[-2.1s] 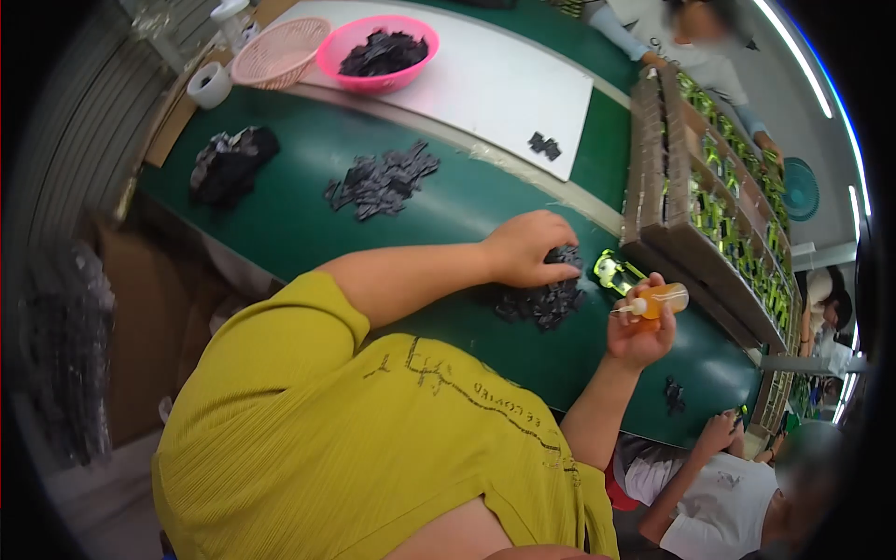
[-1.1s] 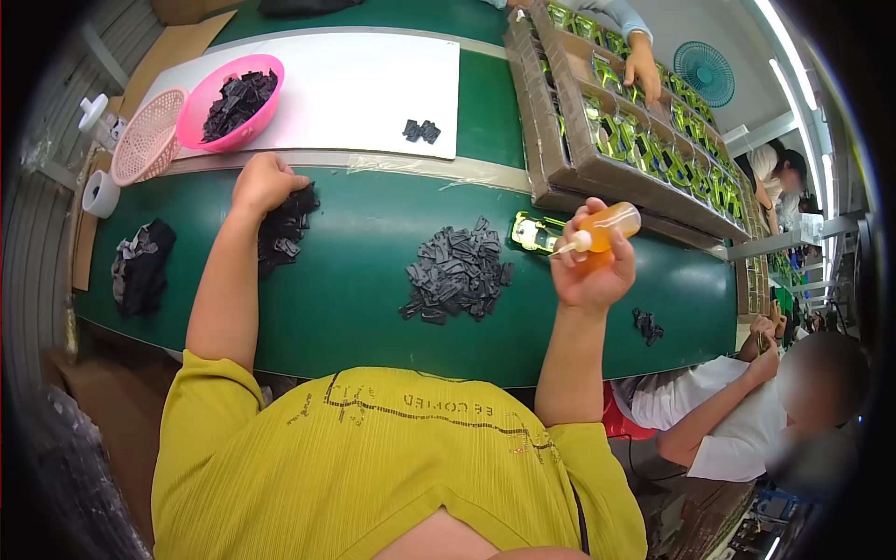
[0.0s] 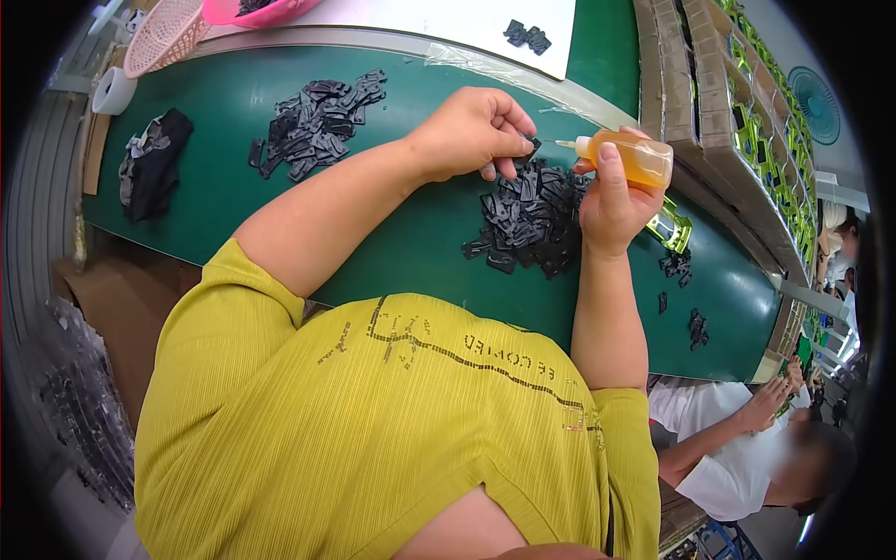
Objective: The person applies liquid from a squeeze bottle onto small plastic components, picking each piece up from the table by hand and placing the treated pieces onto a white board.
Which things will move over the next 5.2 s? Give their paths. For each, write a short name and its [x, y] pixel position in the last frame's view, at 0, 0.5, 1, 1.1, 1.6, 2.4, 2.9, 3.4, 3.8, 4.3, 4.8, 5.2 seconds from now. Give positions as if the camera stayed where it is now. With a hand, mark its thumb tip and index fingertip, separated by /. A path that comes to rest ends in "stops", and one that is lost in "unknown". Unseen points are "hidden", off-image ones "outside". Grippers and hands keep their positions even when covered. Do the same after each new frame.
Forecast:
squeeze bottle of amber liquid: [629, 157] [616, 157] [615, 156] [630, 159] [603, 164] [598, 161] [657, 183] stops
small black plastic piece: [531, 147] [530, 148] [531, 149] [529, 149] [524, 153] [523, 153] [524, 150] [522, 151] [523, 151] [524, 150] [460, 27] [439, 3]
left hand: [531, 147]/[529, 136] [529, 147]/[526, 138] [529, 148]/[527, 139] [529, 146]/[526, 138] [527, 144]/[524, 136] [527, 145]/[524, 138] [528, 142]/[525, 135] [527, 142]/[523, 136] [530, 147]/[525, 139] [529, 143]/[525, 134] [458, 22]/[455, 15] [425, 0]/outside
right hand: [609, 147]/[629, 130] [590, 148]/[615, 131] [588, 146]/[614, 129] [604, 148]/[629, 132] [575, 157]/[599, 136] [575, 152]/[598, 134] [648, 177]/[651, 153] [651, 178]/[651, 156] [649, 180]/[651, 157] [652, 174]/[650, 152] [655, 175]/[657, 156] [654, 177]/[656, 158]

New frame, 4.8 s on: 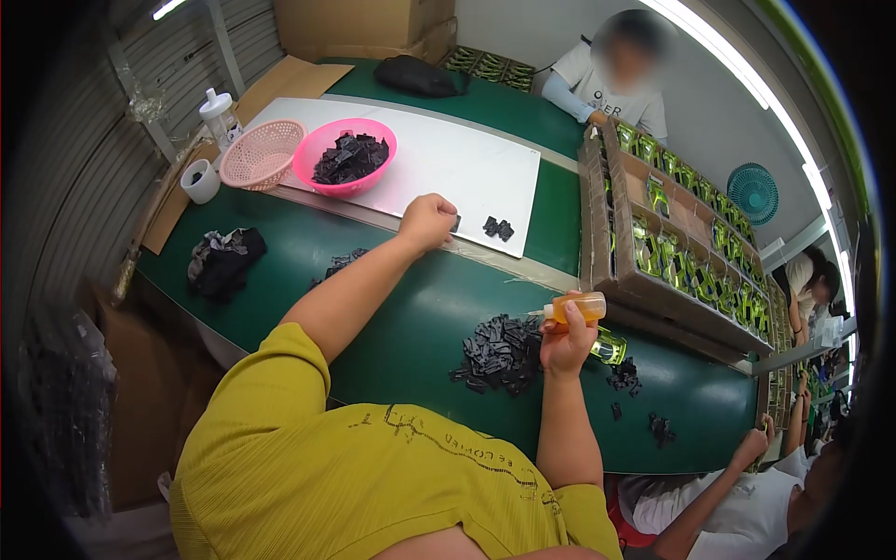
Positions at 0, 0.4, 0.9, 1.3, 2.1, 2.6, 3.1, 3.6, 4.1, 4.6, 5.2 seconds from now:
squeeze bottle of amber liquid: [578, 308] [579, 308] [588, 310] [585, 309] [544, 284] [516, 290] [492, 295] [489, 294] [488, 301] [483, 301] [523, 293]
small black plastic piece: [455, 223] [444, 202] stops
small black plastic piece: hidden hidden hidden hidden [405, 259] [440, 296] [441, 307] [441, 308] [441, 311] [441, 311] [426, 246]
left hand: [454, 220]/[452, 215] [435, 200]/[436, 196] [427, 239]/[416, 213] [398, 274]/[393, 248] [402, 265]/[395, 254] [443, 304]/[451, 295] [444, 310]/[447, 304] [444, 312]/[446, 307] [444, 310]/[445, 306] [444, 311]/[445, 307] [430, 209]/[426, 206]
right hand: [571, 305]/[574, 294] [571, 306]/[574, 295] [581, 304]/[584, 293] [582, 301]/[580, 290] [539, 282]/[537, 267] [507, 286]/[511, 272] [475, 292]/[489, 279] [474, 293]/[487, 280] [472, 301]/[482, 287] [467, 301]/[478, 288] [514, 289]/[516, 278]

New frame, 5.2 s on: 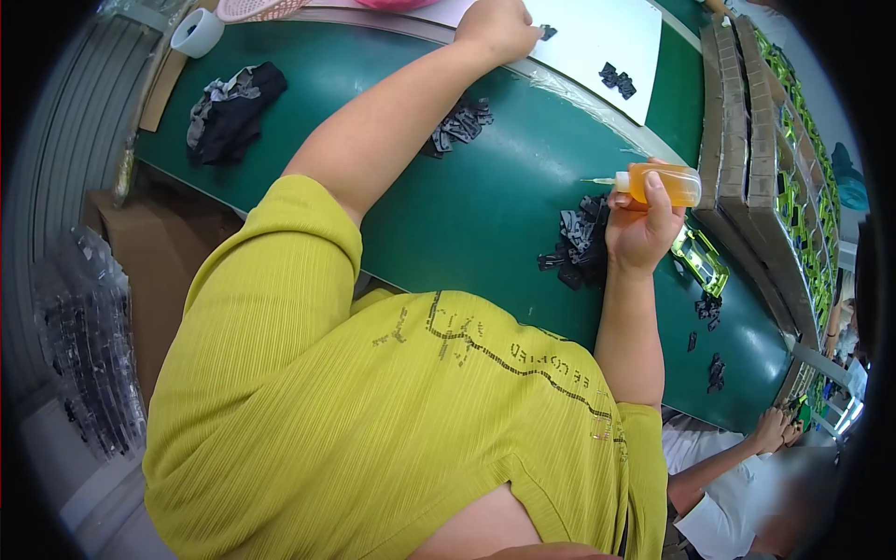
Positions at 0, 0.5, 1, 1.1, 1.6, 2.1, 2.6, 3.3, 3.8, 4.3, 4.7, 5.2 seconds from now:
squeeze bottle of amber liquid: [662, 185] [656, 187] [663, 188] [664, 187] [653, 188] [644, 180] [660, 185] [638, 186] [673, 188] stops
small black plastic piece: [531, 78] [515, 16] stops
small black plastic piece: hidden [488, 101] [575, 171] [575, 170] [568, 178] [567, 175] [567, 177] [567, 175] [564, 173] [535, 24] stops
small black plastic piece: hidden hidden [495, 113] [495, 113] [495, 113] [495, 113] [495, 113] [495, 113] [495, 113] [495, 113] [533, 139] [576, 173]
left hand: [533, 34]/[524, 30] [484, 106]/[480, 83] [573, 166]/[572, 155] [572, 169]/[572, 156] [570, 178]/[573, 167] [567, 179]/[569, 170] [568, 179]/[568, 169] [568, 175]/[566, 167] [566, 166]/[567, 159] [529, 38]/[506, 30] [524, 125]/[511, 107] [577, 172]/[578, 157]
right hand: [654, 176]/[655, 160] [648, 178]/[649, 161] [657, 182]/[656, 164] [656, 181]/[656, 164] [636, 174]/[651, 163] [624, 169]/[643, 160] [643, 171]/[652, 163] [616, 176]/[631, 164] [660, 178]/[668, 164] stops

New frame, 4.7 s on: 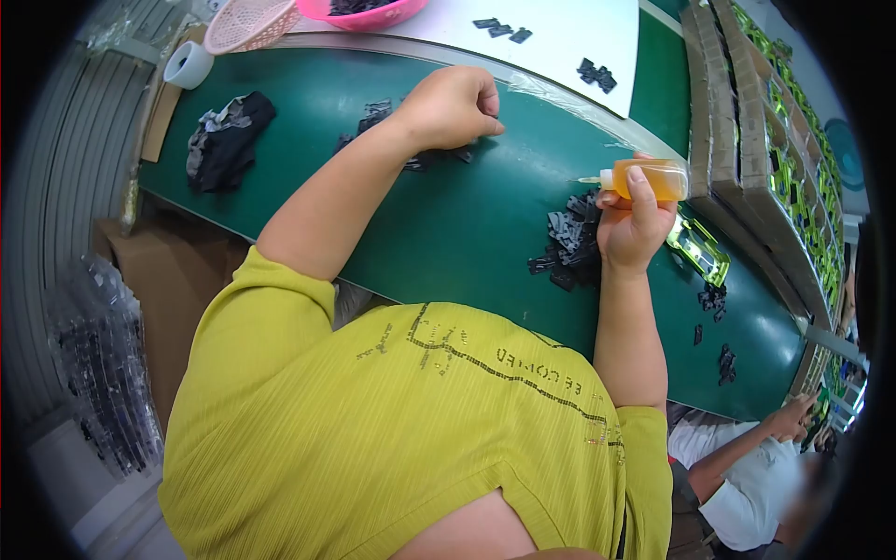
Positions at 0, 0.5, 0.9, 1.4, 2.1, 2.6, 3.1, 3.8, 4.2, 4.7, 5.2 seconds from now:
squeeze bottle of amber liquid: [648, 179] [652, 178] [640, 172] [634, 170] [630, 180] [636, 177] [630, 178] [659, 178] stops
small black plastic piece: [511, 144] [558, 173] [560, 176] [560, 176] [559, 175] [559, 175] [559, 175] [540, 96] [502, 43] stops
left hand: [502, 130]/[488, 114] [558, 173]/[560, 157] [560, 178]/[561, 167] [560, 180]/[561, 171] [560, 177]/[558, 168] [559, 178]/[558, 169] [559, 177]/[558, 168] [540, 105]/[535, 93] [491, 66]/[481, 53] [469, 127]/[455, 115] [558, 177]/[567, 165]
right hand: [636, 173]/[640, 156] [640, 169]/[646, 156] [620, 162]/[638, 153] [613, 162]/[631, 152] [606, 173]/[621, 159] [614, 170]/[626, 158] [611, 171]/[618, 156] [650, 171]/[653, 155] stops

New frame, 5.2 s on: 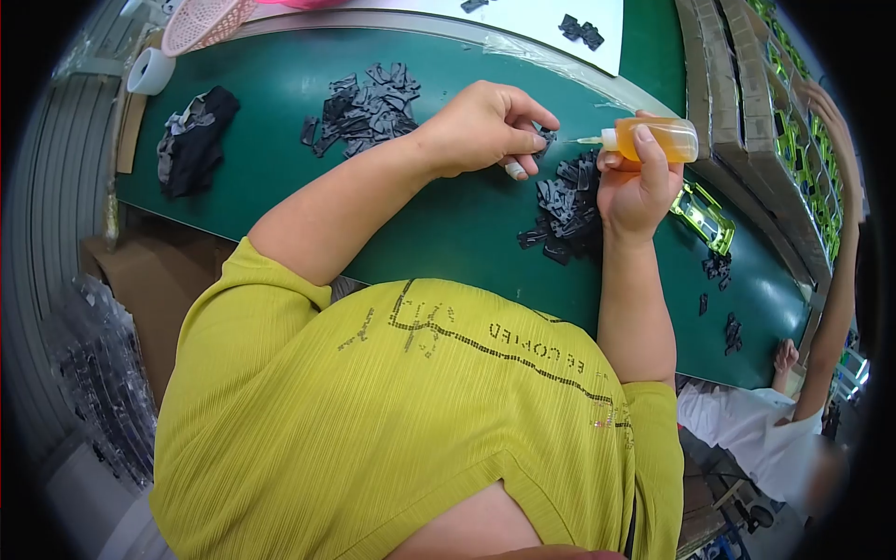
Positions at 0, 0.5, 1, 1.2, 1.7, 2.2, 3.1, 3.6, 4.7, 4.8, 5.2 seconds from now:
squeeze bottle of amber liquid: [654, 140] [631, 134] [625, 131] [631, 134] [617, 141] [613, 141] [656, 140] [651, 147] [617, 140] [633, 142] [606, 150]
small black plastic piece: [543, 139] [540, 144] [540, 142] [539, 144] [538, 143] [538, 144] outside hidden hidden hidden hidden
small black plastic piece: hidden hidden hidden hidden hidden hidden [453, 115] [523, 143] [529, 165] stops
left hand: [545, 142]/[554, 128] [539, 148]/[540, 135] [540, 149]/[541, 137] [539, 150]/[540, 137] [539, 146]/[538, 134] [540, 146]/[538, 134] [478, 10]/outside [522, 156]/[516, 143] [531, 163]/[532, 156] stops
right hand: [643, 131]/[644, 116] [606, 124]/[623, 112] [599, 123]/[619, 109] [608, 123]/[624, 114] [589, 138]/[605, 120] [583, 139]/[603, 119] [643, 131]/[647, 113] [636, 136]/[640, 117] [590, 134]/[609, 119] [606, 134]/[621, 119] [576, 147]/[592, 125]

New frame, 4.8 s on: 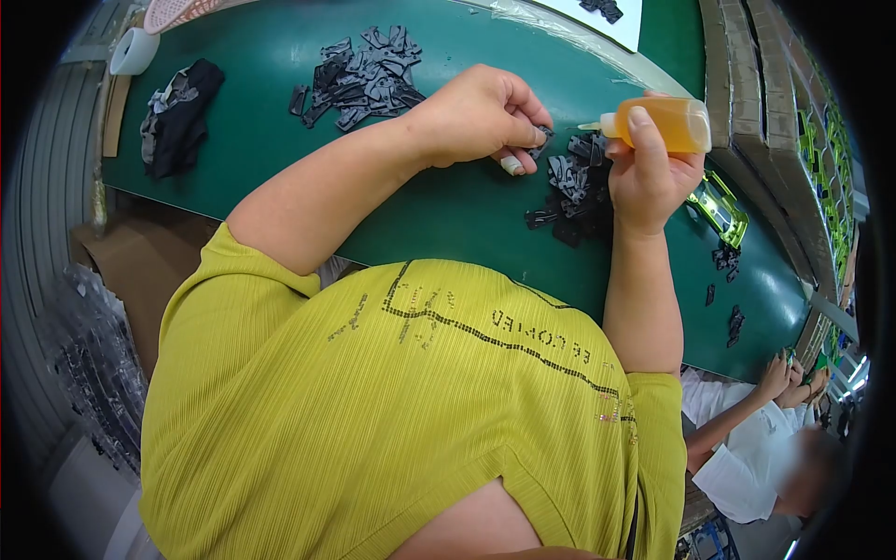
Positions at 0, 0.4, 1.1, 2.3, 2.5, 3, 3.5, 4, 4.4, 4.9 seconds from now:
squeeze bottle of amber liquid: [659, 125] [630, 130] [616, 125] [666, 125] [664, 121] [667, 125] [669, 122] [676, 127] [676, 129] [657, 123]
small black plastic piece: [540, 139] [539, 139] [541, 140] outside outside outside hidden hidden hidden hidden
small black plastic piece: hidden hidden hidden hidden [399, 38] [508, 67] [556, 108] [553, 121] [539, 127] [541, 136]
left hand: [546, 137]/[545, 129] [543, 132]/[540, 126] [543, 133]/[540, 126] [403, 38]/[388, 12] [406, 48]/[390, 28] [500, 70]/[486, 58] [547, 115]/[543, 100] [543, 114]/[553, 105] [546, 114]/[553, 111] [550, 123]/[546, 117]
right hand: [632, 113]/[647, 98] [598, 124]/[615, 101] [587, 121]/[609, 97] [654, 112]/[652, 93] [652, 109]/[649, 90] [656, 115]/[654, 94] [658, 114]/[656, 93] [664, 116]/[663, 96] [664, 118]/[664, 97] [635, 110]/[644, 97]

